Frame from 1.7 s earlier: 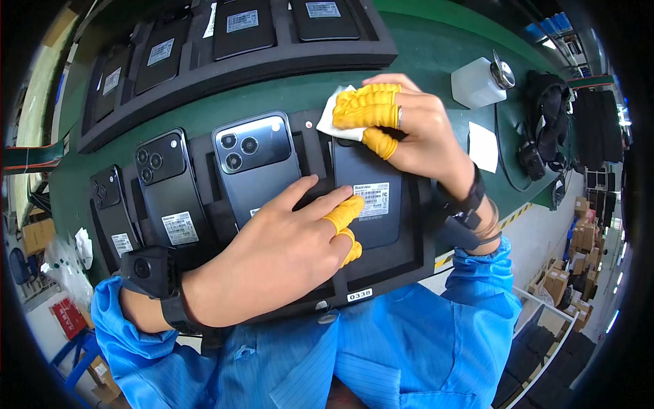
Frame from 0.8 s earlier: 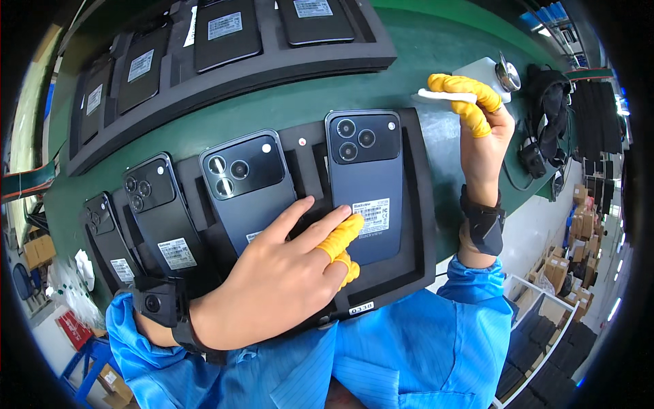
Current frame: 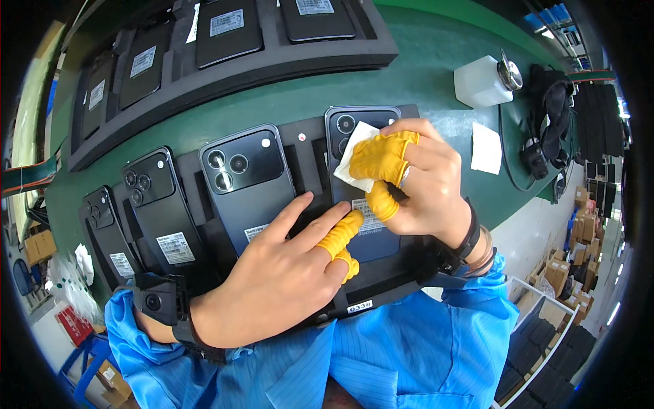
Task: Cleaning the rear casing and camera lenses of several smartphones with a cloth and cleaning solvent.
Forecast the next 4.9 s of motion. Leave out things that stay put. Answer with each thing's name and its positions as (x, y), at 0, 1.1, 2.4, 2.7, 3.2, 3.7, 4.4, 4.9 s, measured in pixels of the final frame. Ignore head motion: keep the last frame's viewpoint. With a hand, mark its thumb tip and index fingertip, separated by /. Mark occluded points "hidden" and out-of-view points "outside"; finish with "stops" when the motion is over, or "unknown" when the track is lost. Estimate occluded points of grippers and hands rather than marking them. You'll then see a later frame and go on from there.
white cleaning cloth: (358, 156) (496, 76) (518, 74) stops
dark blue smartphone: (364, 186) (364, 186) (388, 195) (413, 242) (410, 246) (413, 226) (357, 193) (392, 178)
dark gray smartphone: (250, 189) (250, 189) (264, 239) (284, 283) (284, 265) (271, 274) (292, 240) (274, 207)
left hand: (337, 277)/(313, 270) (322, 271)/(312, 264) (241, 242)/(196, 164) (247, 305)/(221, 278) (245, 289)/(216, 251) (258, 280)/(187, 225) (253, 163)/(269, 118) (214, 164)/(209, 98)
right hand: (372, 183)/(382, 176) (507, 87)/(507, 67) (397, 203)/(428, 106) (407, 269)/(453, 212) (407, 264)/(443, 214) (411, 246)/(472, 175) (375, 135)/(362, 80) (417, 140)/(412, 88)

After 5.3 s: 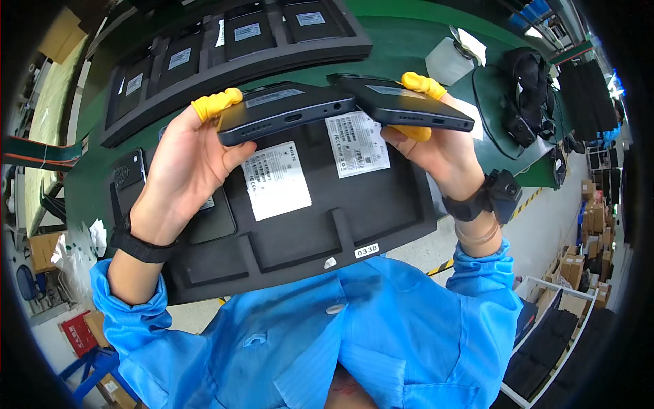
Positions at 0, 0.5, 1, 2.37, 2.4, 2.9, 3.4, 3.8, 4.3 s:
dark blue smartphone: (404, 103) (442, 113) (369, 131) (314, 130) stops
dark gray smartphone: (284, 109) (223, 171) (275, 161) (294, 156) stops
dark gray smartphone: (204, 199) (204, 199) (204, 199) (216, 230) (216, 231) (204, 180) (173, 179) (182, 175) (191, 116)
dark gray smartphone: (130, 187) (130, 187) (130, 187) (132, 263) (132, 267) (131, 218) (141, 209) (140, 209) (111, 185)
left hand: (201, 94)/(238, 87) (168, 112)/(203, 101) (207, 137)/(191, 85) (137, 276)/(94, 246) (136, 280)/(94, 252) (129, 210)/(79, 177) (105, 179)/(119, 166) (140, 195)/(111, 144) (83, 197)/(95, 176)
right hand: (432, 78)/(401, 79) (472, 91)/(421, 89) (378, 103)/(386, 67) (240, 244)/(180, 203) (245, 244)/(179, 202) (204, 178)/(194, 85) (141, 137)/(156, 113) (170, 181)/(154, 103) (206, 76)/(184, 106)

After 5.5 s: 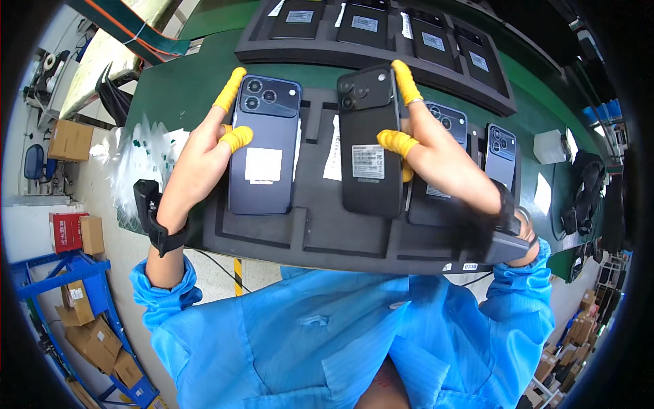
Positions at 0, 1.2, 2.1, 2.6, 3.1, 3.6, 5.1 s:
clear protective film: hidden hidden (321, 66) (151, 138) hidden hidden hidden
left hand: (243, 133)/(237, 79) (374, 101)/(366, 84) (286, 43)/(282, 18) (146, 160)/(142, 138) (150, 99)/(151, 76) (289, 107)/(279, 78) (120, 188)/(116, 167)
right hand: (383, 142)/(394, 72) (371, 230)/(366, 218) (360, 228)/(354, 210) (366, 228)/(357, 206) (321, 210)/(301, 188) (321, 216)/(306, 200) (316, 222)/(304, 204)

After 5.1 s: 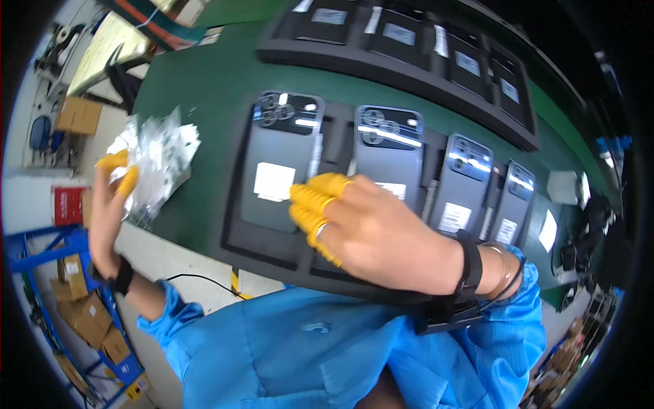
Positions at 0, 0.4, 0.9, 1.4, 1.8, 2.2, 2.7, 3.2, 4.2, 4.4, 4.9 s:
left hand: (124, 179)/(121, 156) (303, 76)/outside (459, 156)/(457, 127) (461, 153)/(462, 125) (458, 161)/(460, 136) (457, 162)/(460, 137) (462, 152)/(455, 136) (526, 219)/(535, 177) (400, 199)/(411, 163) (402, 188)/(411, 152) unknown
right hand: (325, 245)/(315, 226) (433, 276)/(449, 269) (436, 245)/(443, 240) (438, 244)/(441, 237) (429, 252)/(437, 246) (435, 253)/(435, 246) (439, 253)/(441, 245) (568, 177)/(566, 148) (340, 290)/(387, 172) (322, 325)/(429, 172) (283, 270)/(295, 316)

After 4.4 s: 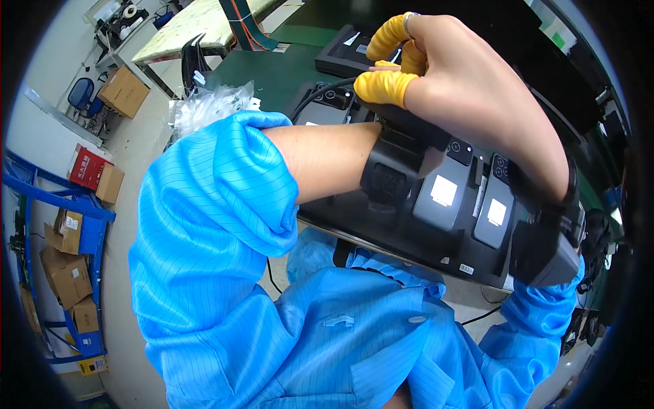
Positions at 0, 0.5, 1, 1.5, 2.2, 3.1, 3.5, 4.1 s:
left hand: (405, 152)/(412, 128) outside outside outside unknown
right hand: (358, 89)/(402, 65) (338, 93)/(359, 33) (335, 123)/(355, 72) (347, 116)/(363, 76) (364, 115)/(377, 91) (445, 87)/(448, 66) (434, 105)/(433, 85) (442, 86)/(453, 65)

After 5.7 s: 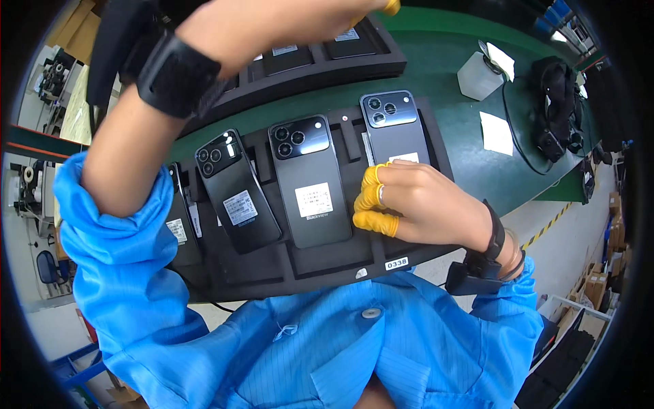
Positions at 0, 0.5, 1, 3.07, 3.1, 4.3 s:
right hand: (364, 223)/(364, 209) (198, 331)/(187, 305) (162, 321)/(168, 310) (344, 230)/(334, 220) (342, 229)/(332, 219) (338, 225)/(334, 218)

